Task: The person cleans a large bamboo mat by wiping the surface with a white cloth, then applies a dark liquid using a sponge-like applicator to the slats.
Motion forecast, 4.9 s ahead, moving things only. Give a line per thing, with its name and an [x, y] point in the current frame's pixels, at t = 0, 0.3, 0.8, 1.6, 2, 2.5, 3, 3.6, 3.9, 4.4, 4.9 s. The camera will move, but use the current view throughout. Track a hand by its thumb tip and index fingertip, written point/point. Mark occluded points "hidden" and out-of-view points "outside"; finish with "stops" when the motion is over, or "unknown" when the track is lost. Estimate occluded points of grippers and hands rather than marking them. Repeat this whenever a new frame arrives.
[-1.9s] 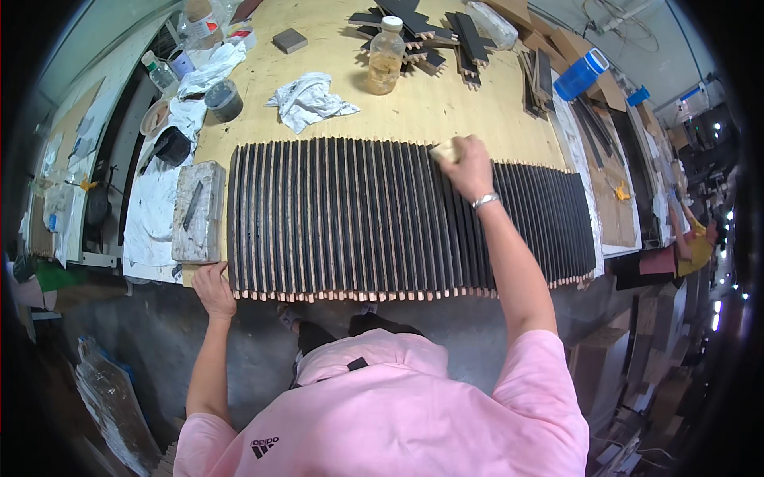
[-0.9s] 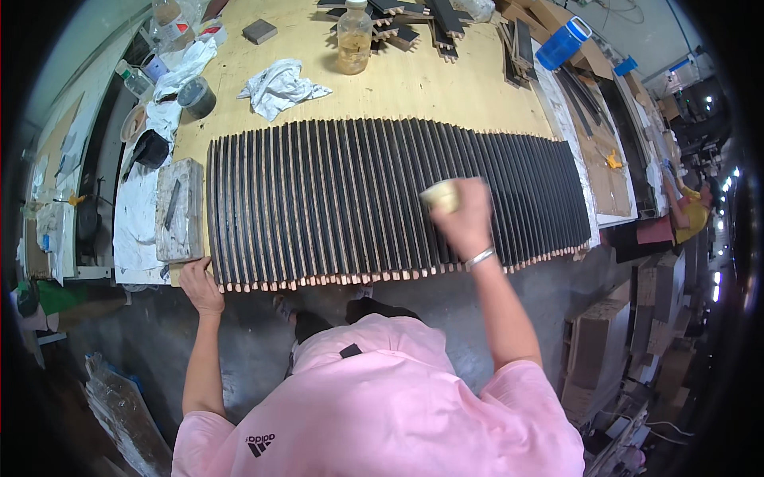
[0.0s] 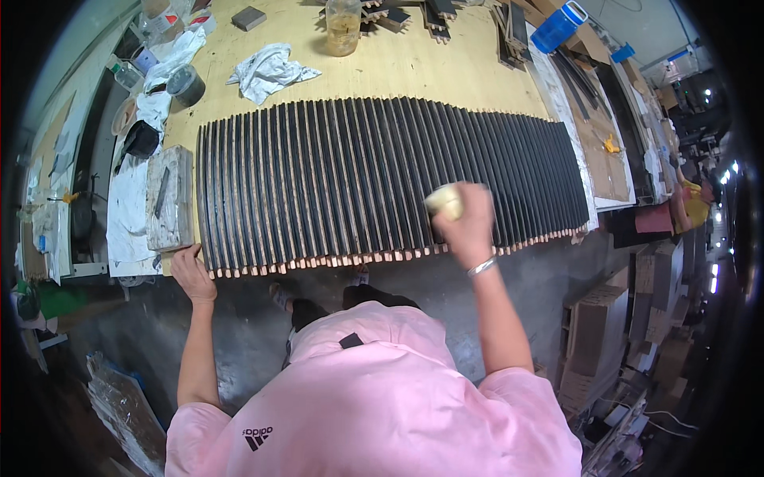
pale yellow sponge applicator: [444, 202] [409, 225] [458, 184] [492, 113] [491, 103] [476, 140] [503, 166] [504, 185] [508, 193] [520, 202] [529, 183]
left hand: [197, 259]/[195, 245] [196, 257]/[195, 244] [196, 259]/[194, 245] [195, 260]/[193, 245] [195, 259]/[192, 247] [194, 261]/[189, 248] [192, 260]/[189, 247] [222, 283]/[211, 272] [284, 339]/[277, 330] [320, 386]/[318, 387] [385, 300]/[381, 293]
right hand: [445, 214]/[454, 194] [419, 228]/[429, 202] [452, 194]/[467, 170] [477, 114]/[494, 110] [475, 103]/[494, 103] [472, 143]/[486, 135] [496, 174]/[508, 160] [495, 183]/[509, 163] [506, 196]/[513, 174] [516, 211]/[522, 192] [520, 190]/[526, 175]

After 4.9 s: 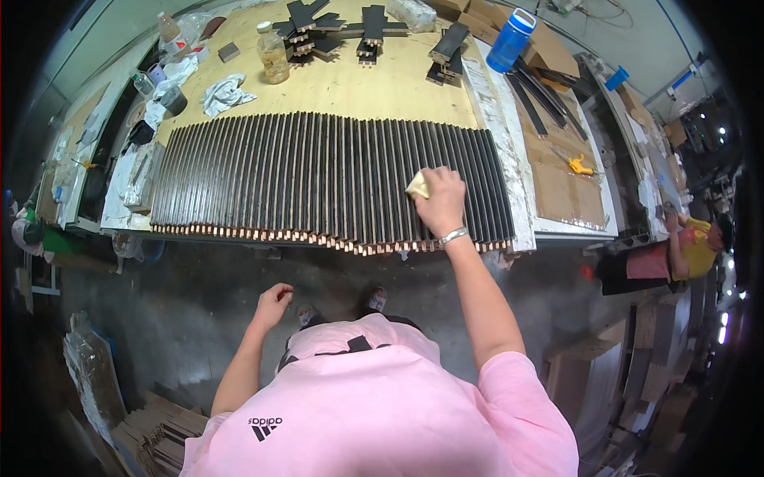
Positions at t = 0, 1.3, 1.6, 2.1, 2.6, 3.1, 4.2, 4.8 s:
pale yellow sponge applicator: [419, 186] [400, 115] [362, 141] [408, 135] [439, 135] [506, 140] [507, 143] [517, 185]
left hand: [290, 298]/[289, 292] [298, 265]/[301, 263] [279, 283]/[282, 280] [275, 284]/[278, 282] [274, 284]/[277, 283] [278, 282]/[281, 281] [291, 283]/[293, 281] [291, 276]/[293, 275]
right hand: [408, 194]/[415, 177] [387, 121]/[405, 111] [363, 143]/[377, 128] [404, 138]/[419, 126] [437, 140]/[449, 127] [500, 141]/[513, 136] [486, 145]/[496, 139] [505, 191]/[515, 179]

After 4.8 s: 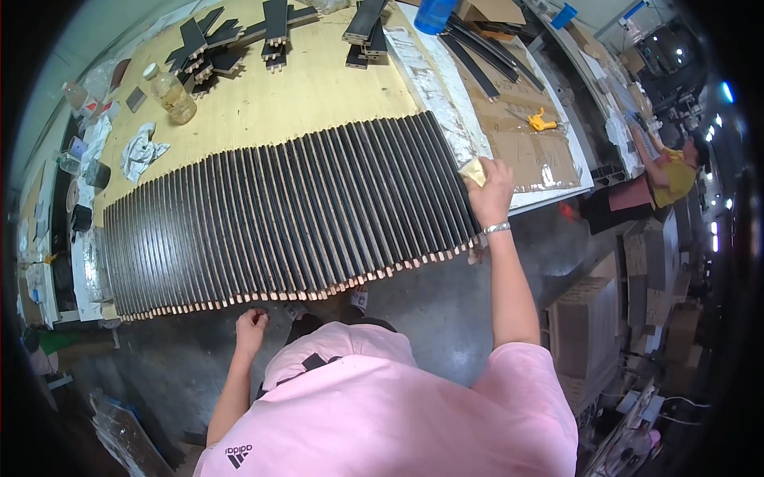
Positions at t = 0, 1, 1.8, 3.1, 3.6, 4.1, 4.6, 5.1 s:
pale yellow sponge applicator: [474, 172] [459, 128] [477, 223] [338, 266] [378, 226] [302, 285] [334, 224] [292, 164]
left hand: [263, 315]/[265, 313] [262, 362]/[264, 365] [266, 340]/[266, 341] [264, 357]/[265, 359] [264, 349]/[265, 350] [266, 348]/[267, 348] [267, 349]/[267, 349] [268, 366]/[269, 366]
right hand: [461, 180]/[471, 164] [452, 136]/[461, 120] [472, 233]/[480, 213] [350, 274]/[342, 255] [387, 231]/[388, 209] [322, 278]/[306, 270] [343, 233]/[321, 220] [296, 173]/[288, 154]

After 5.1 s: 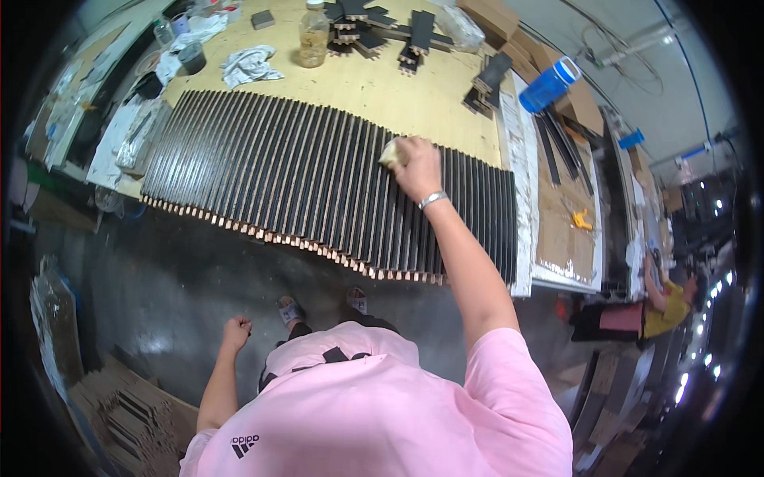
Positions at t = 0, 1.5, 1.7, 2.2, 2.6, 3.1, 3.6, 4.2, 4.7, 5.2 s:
pale yellow sponge applicator: [393, 155] [345, 255] [355, 290] [365, 292] [413, 223] [438, 228] [428, 148] [427, 225] [422, 227] [434, 156]
left hand: [249, 325]/[250, 325] [280, 352]/[281, 348] [299, 308]/[308, 295] [333, 292]/[347, 269] [396, 237]/[408, 215] [422, 229]/[433, 214] [420, 156]/[433, 141] [407, 198]/[429, 212] [412, 202]/[429, 215] [421, 151]/[440, 155]
right hand: [392, 164]/[394, 145] [348, 271]/[339, 245] [381, 292]/[336, 268] [402, 289]/[357, 265] [407, 312]/[395, 298] [364, 398]/[361, 399] [382, 365]/[378, 364] [385, 379]/[383, 377] [382, 354]/[380, 355] [382, 343]/[379, 342]

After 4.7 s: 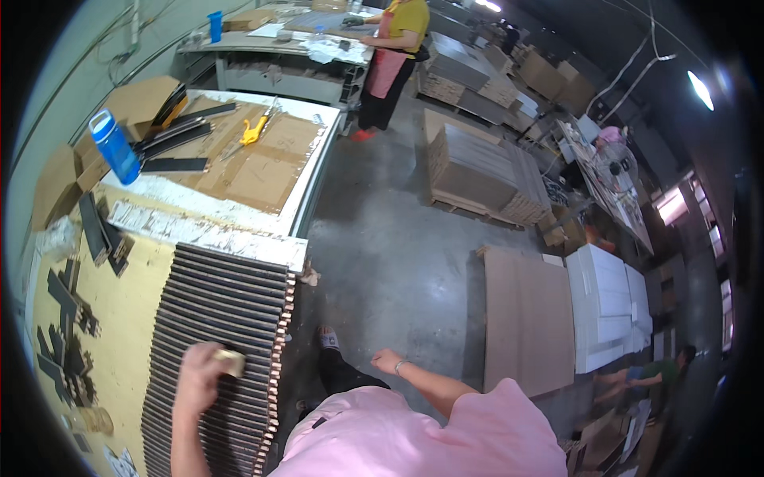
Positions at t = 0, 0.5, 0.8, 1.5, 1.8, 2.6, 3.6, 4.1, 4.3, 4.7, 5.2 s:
pale yellow sponge applicator: [228, 363] [164, 334] [225, 339] [225, 324] [177, 302] [175, 300] [180, 262] [157, 249] [198, 248] [257, 261] [312, 281]
left hand: [205, 370]/[216, 357] [160, 346]/[161, 329] [198, 347]/[212, 334] [201, 333]/[210, 318] [177, 319]/[180, 299] [175, 315]/[179, 295] [176, 277]/[187, 255] [156, 256]/[162, 238] [195, 257]/[194, 240] [275, 280]/[263, 261] [307, 294]/[301, 273]
right hand: [370, 363]/[371, 363] [356, 367]/[357, 367] [387, 362]/[389, 364] [367, 361]/[368, 360] [374, 359]/[376, 359] [372, 345]/[373, 346] [395, 349]/[394, 351] [390, 346]/[390, 348] [395, 350]/[396, 352] [386, 343]/[387, 346] [388, 347]/[388, 349]

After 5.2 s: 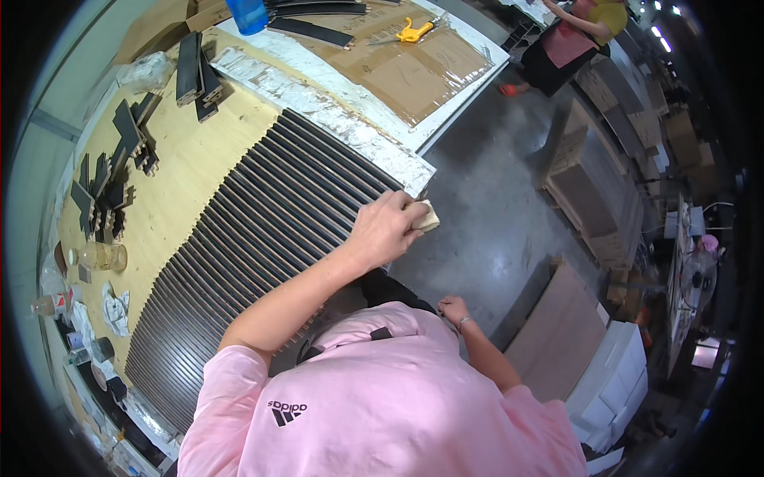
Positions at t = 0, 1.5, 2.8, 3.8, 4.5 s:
pale yellow sponge applicator: [424, 217] [280, 175] [307, 252] [327, 261] [344, 269]
left hand: [411, 227]/[417, 203] [270, 184]/[261, 164] [288, 256]/[285, 234] [321, 263]/[316, 245] [337, 277]/[330, 252]
right hand: [439, 306]/[437, 308] [442, 298]/[440, 299] [436, 300]/[435, 302] [429, 299]/[427, 300] [424, 335]/[422, 338]

